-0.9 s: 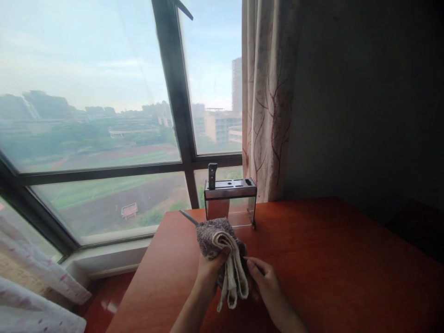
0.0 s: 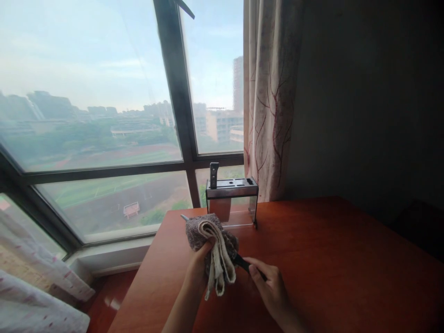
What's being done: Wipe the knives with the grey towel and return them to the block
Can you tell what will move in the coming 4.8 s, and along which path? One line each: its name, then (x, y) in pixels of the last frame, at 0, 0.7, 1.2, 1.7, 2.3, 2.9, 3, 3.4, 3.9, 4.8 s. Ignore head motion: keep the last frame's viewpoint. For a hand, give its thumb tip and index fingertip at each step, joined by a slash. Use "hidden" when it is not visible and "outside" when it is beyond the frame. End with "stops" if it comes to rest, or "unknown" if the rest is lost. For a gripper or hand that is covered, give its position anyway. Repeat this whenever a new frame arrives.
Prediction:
grey folded towel: (212, 248) (189, 242) (184, 239) (186, 241) (188, 243) (217, 248) (220, 249) (221, 252) (213, 251) (224, 258)
left hand: (216, 238)/(216, 237) (189, 232)/(190, 230) (188, 231)/(183, 231) unknown
right hand: (250, 267)/(241, 261) (263, 259)/(252, 262) (265, 259)/(256, 262) (266, 255)/(256, 263) (262, 253)/(255, 263) (257, 260)/(250, 269) (257, 259)/(250, 269) (260, 257)/(252, 267) (257, 260)/(250, 271) (250, 264)/(242, 264)

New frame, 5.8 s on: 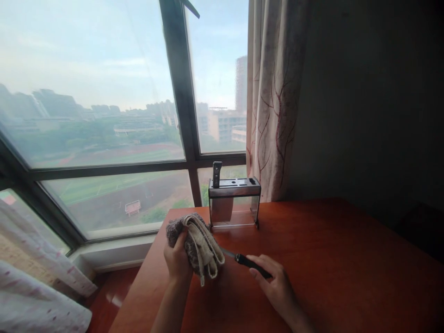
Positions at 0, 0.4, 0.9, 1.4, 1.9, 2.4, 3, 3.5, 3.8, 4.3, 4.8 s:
grey folded towel: (196, 243) (197, 252) (198, 251) (227, 267) (204, 254) (218, 263) (202, 254) (226, 274) (226, 274) (208, 248) (219, 254)
black-handled honing steel: (225, 253) (241, 252) (233, 249) (234, 242) (229, 250) (232, 248) (229, 252) (236, 245) (235, 244) (232, 248) (233, 244)
left hand: (185, 229)/(185, 230) (193, 236)/(193, 232) (185, 235)/(194, 235) (226, 244)/(225, 237) (197, 234)/(200, 233) (213, 239)/(214, 236) (196, 231)/(199, 232) (228, 244)/(228, 240) (229, 244)/(229, 240) (201, 230)/(203, 229) unknown
right hand: (252, 270)/(246, 261) (277, 251)/(270, 248) (265, 254)/(257, 260) (257, 262)/(249, 259) (255, 267)/(247, 265) (257, 265)/(248, 263) (255, 269)/(246, 267) (254, 268)/(250, 254) (254, 267)/(250, 254) (255, 271)/(248, 259) (257, 265)/(250, 257)

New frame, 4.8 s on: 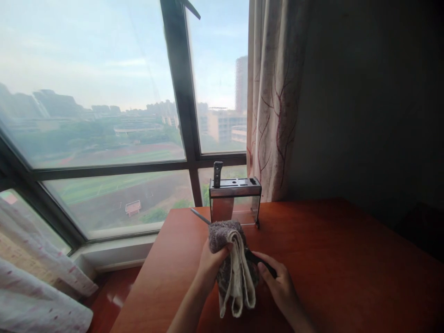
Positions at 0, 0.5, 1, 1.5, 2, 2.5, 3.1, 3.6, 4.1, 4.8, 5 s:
grey folded towel: (221, 253) (233, 261) (235, 262) (221, 251) (237, 263) (234, 262) (220, 250) (208, 246) (234, 258) (225, 253) (223, 252)
right hand: (259, 264)/(251, 256) (257, 267)/(250, 256) (261, 259)/(249, 257) (258, 259)/(246, 269) (257, 259)/(252, 277) (252, 269)/(247, 256) (254, 269)/(249, 258) (263, 260)/(258, 258) (255, 266)/(254, 258) (266, 258)/(255, 262) (262, 265)/(257, 255)

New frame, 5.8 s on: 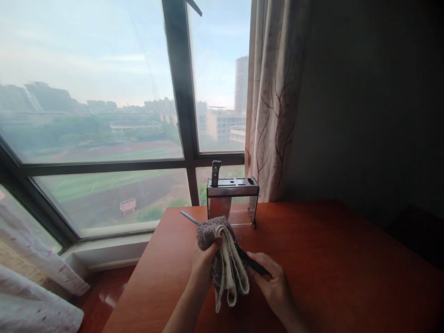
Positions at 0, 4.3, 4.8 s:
grey folded towel: (223, 254) (188, 241) (195, 259)
black-handled honing steel: (228, 245) (225, 252) (238, 252)
left hand: (222, 239)/(216, 232) (185, 227)/(183, 227) (195, 240)/(193, 238)
right hand: (251, 269)/(246, 257) (264, 256)/(255, 260) (283, 248)/(276, 256)

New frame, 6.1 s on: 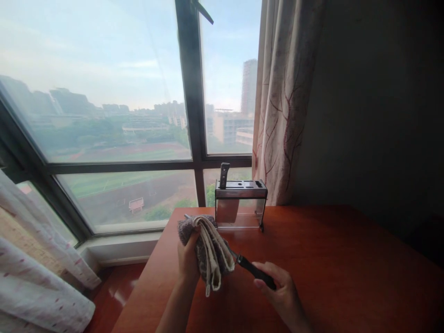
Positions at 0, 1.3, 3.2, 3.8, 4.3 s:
grey folded towel: (207, 247) (223, 257) hidden (225, 252) (237, 270)
black-handled honing steel: (230, 253) (234, 248) (222, 261) (234, 248) (238, 244)
left hand: (200, 229)/(201, 229) (220, 235)/(219, 232) unknown
right hand: (256, 280)/(252, 267) (251, 281)/(248, 265) (249, 279)/(249, 302) (259, 273)/(256, 261) (261, 271)/(260, 261)

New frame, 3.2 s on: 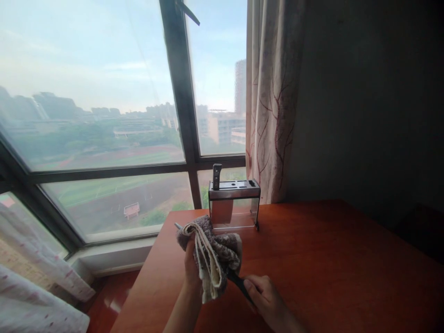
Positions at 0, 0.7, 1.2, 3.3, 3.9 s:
grey folded towel: hidden (220, 254) (232, 271) hidden (267, 229)
black-handled honing steel: (217, 264) (229, 250) (232, 246) (221, 246) (242, 242)
right hand: (244, 280)/(245, 303) (254, 273)/(251, 261) (256, 271)/(255, 261) unknown

